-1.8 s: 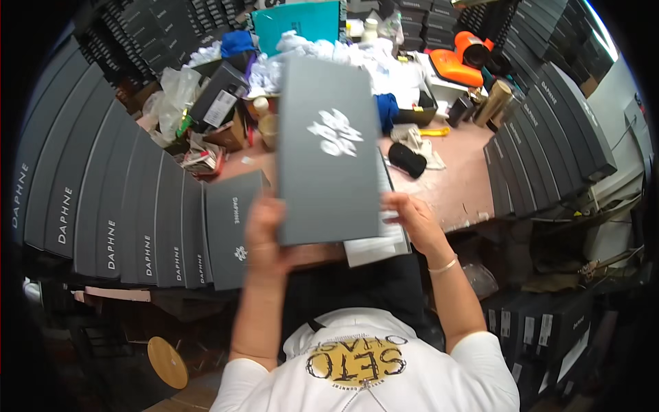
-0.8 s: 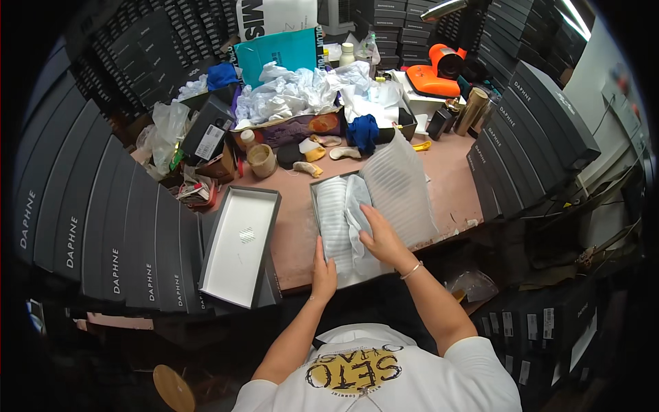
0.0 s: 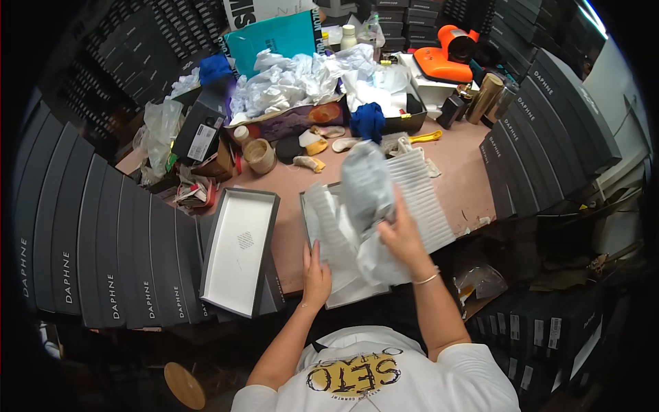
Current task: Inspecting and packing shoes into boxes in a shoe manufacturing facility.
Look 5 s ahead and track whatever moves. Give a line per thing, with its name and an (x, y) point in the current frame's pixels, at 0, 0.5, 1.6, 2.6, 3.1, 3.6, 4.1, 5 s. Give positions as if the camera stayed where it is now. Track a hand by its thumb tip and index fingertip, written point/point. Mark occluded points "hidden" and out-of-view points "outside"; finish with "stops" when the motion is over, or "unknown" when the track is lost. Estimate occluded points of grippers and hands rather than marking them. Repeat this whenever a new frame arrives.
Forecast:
gray shoebox base: (342, 249) (342, 249) (342, 249) (332, 241) (334, 230) stops
white ribbed foam sheet: (405, 213) (344, 228) (356, 234) (330, 244) (349, 230) stops
white translucent shoe bag: (372, 208) (444, 196) stops
white translucent shoe bag: hidden (327, 233) (328, 217) (335, 237) (335, 227) (327, 249) (320, 288) (316, 215)
black woven heeled sandal: hidden hidden hidden hidden hidden hidden (336, 262) (336, 289)
left hand: (329, 263)/(316, 241) (289, 262)/(287, 251) (349, 332)/(353, 306) (299, 257)/(299, 247) (310, 279)/(311, 255) (298, 284)/(308, 268) (266, 276)/(277, 269) (262, 182)/(278, 174)
right hand: (381, 223)/(397, 186) (378, 256)/(373, 233) (325, 268)/(322, 238) (368, 231)/(377, 210) (338, 247)/(342, 229) (340, 253)/(332, 241) (370, 262)/(366, 232) (340, 287)/(329, 270)

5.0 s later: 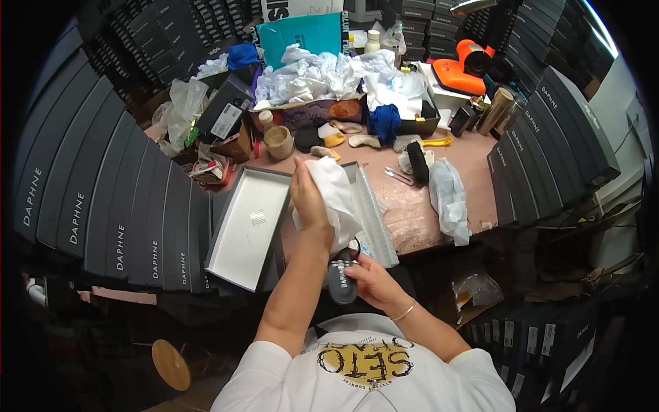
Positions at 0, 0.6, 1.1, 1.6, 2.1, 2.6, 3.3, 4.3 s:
white translucent shoe bag: (332, 198) (351, 205) stops
black woven heeled sandal: (343, 271) (346, 229) (339, 231) (338, 228) (305, 231) (316, 271) (294, 254) (227, 250)
black oblong cleaning sponge: (417, 164) (417, 164) (419, 163) (359, 140) (324, 167) (320, 223) (294, 279) (345, 251)
left hand: (287, 159)/(300, 156) (345, 225)/(331, 205) (315, 217)/(354, 220) (318, 224)/(353, 227) (285, 228)/(321, 225) (297, 252)/(327, 258) (270, 234)/(301, 228) (189, 234)/(216, 212)
right hand: (347, 268)/(338, 252) (361, 277)/(365, 245) (422, 165)/(434, 154) (359, 143)/(359, 121) (325, 167)/(317, 148) (320, 231)/(326, 226) (311, 283)/(292, 280) (356, 263)/(345, 253)

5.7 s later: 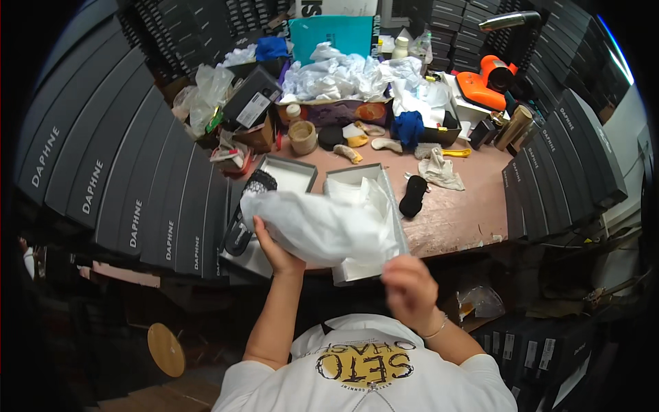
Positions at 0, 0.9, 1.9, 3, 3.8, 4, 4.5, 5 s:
white translucent shoe bag: (319, 228) (313, 240) (348, 210) stops
black woven heeled sandal: hidden (308, 233) (364, 216) (340, 234) (316, 255) (321, 264) (296, 232) (287, 230)
black oblong cleaning sponge: (413, 196) (413, 196) (413, 196) (331, 139) (316, 278) (323, 214) (340, 293) (318, 284)
left hand: (252, 217)/(278, 199) (245, 223)/(264, 205) (356, 210)/(356, 198) (307, 210)/(347, 209) (294, 241)/(329, 235) (291, 236)/(325, 229) (264, 210)/(297, 210) (251, 222)/(287, 212)
right hand: (384, 284)/(384, 276) (355, 280)/(351, 257) (374, 282)/(374, 251) (337, 132)/(332, 121) (323, 263)/(327, 259) (324, 234)/(323, 227) (350, 306)/(334, 292) (337, 301)/(319, 290)

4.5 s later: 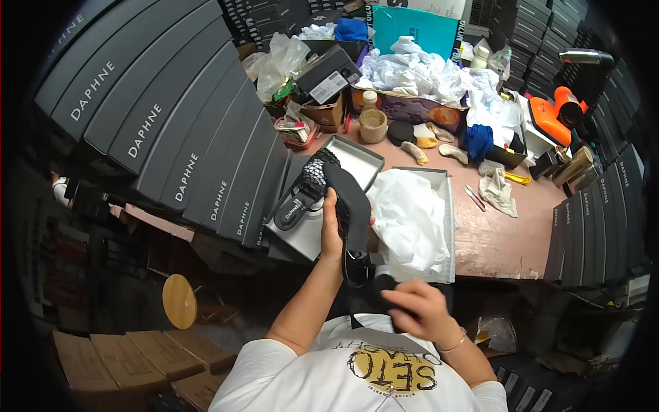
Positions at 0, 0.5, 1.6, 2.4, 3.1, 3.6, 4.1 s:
black woven heeled sandal: (351, 220) (344, 216) (357, 225) (404, 218) (418, 227) (409, 223) (421, 227)
black woven heeled sandal: (306, 190) (306, 190) (306, 190) (306, 190) (366, 170) (462, 241) (468, 241)
black oblong cleaning sponge: (380, 291) (359, 277) (448, 153) stops
left hand: (327, 191)/(359, 199) (312, 201)/(350, 198) (333, 197)/(381, 190) (408, 225)/(389, 194) (360, 215)/(355, 185) (397, 244)/(414, 233) (408, 262)/(424, 235)
right hand: (389, 308)/(380, 291) (377, 299)/(364, 285) (386, 293)/(391, 275) (401, 274)/(425, 227) (417, 246)/(433, 213) (475, 254)/(481, 239) (468, 260)/(470, 241)

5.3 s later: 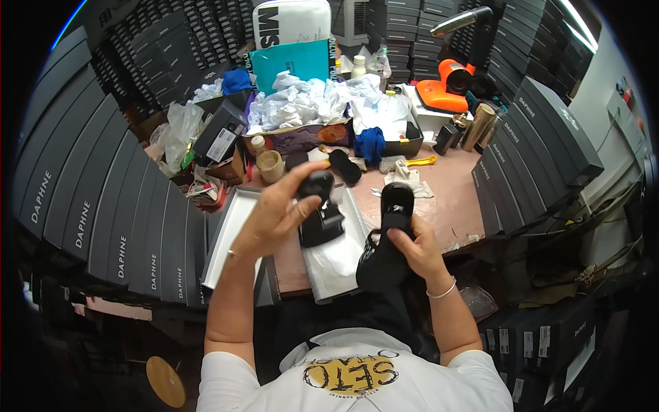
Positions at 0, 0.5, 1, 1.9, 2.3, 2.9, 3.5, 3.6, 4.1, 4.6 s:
white translucent shoe bag: (329, 254) (329, 254) (329, 254) (329, 254) (329, 254) (329, 254) (329, 254) (329, 254) (313, 233) (318, 161)
black woven heeled sandal: (319, 210) (309, 312) (314, 291) (304, 265) (301, 271) (299, 323) (330, 299) (326, 315) (410, 240) (412, 242)
black woven heeled sandal: (387, 239) (351, 306) (363, 289) (345, 246) stops
black oblong cleaning sponge: (345, 167) (345, 167) (345, 167) (346, 161) (383, 202) (327, 288) (387, 180) stops
left hand: (318, 199)/(320, 169) (306, 293)/(312, 275) (312, 265)/(310, 247) (316, 262)/(322, 253) (311, 270)/(316, 263) (320, 310)/(328, 299) (319, 310)/(323, 292) (322, 314)/(325, 298) (298, 207)/(298, 207) (322, 180)/(314, 191)
right hand: (389, 234)/(388, 223) (347, 302)/(338, 293) (363, 281)/(355, 273) (348, 168)/(341, 155) (387, 215)/(373, 201) (351, 277)/(327, 268) (356, 248)/(348, 213) (342, 303)/(319, 268) (424, 260)/(400, 252) (430, 252)/(400, 250)

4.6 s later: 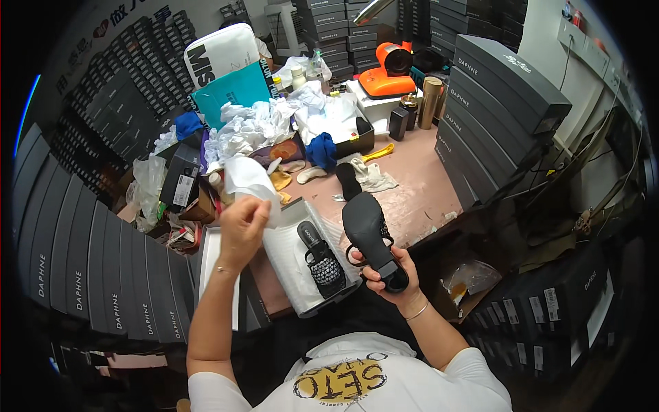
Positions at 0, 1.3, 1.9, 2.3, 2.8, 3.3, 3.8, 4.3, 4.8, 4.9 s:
white translucent shoe bag: (253, 187) (281, 248) (346, 249) (398, 197) stops
white translucent shoe bag: hidden hidden hidden hidden (303, 248) (315, 259) (242, 227) (245, 248) (255, 258) (262, 253)
black woven heeled sandal: (321, 260) (321, 260) (321, 260) (323, 258) (308, 312) (377, 256) (303, 261) (314, 296) (303, 282) (309, 280)
left hand: (266, 202)/(262, 215) (294, 313)/(298, 297) (388, 319)/(399, 304) (330, 257)/(311, 238) (333, 278)/(342, 275) (298, 235)/(300, 226) (285, 225)/(269, 244) (269, 239)/(264, 240) (290, 272)/(287, 267) (284, 280)/(280, 275)
right hand: (395, 246)/(363, 251) (299, 265)/(291, 256) (350, 267)/(348, 247) (390, 219)/(391, 204) (355, 296)/(326, 283) (389, 286)/(382, 258) (320, 296)/(306, 265) (350, 323)/(329, 299) (308, 300)/(295, 283) (313, 273)/(301, 272)

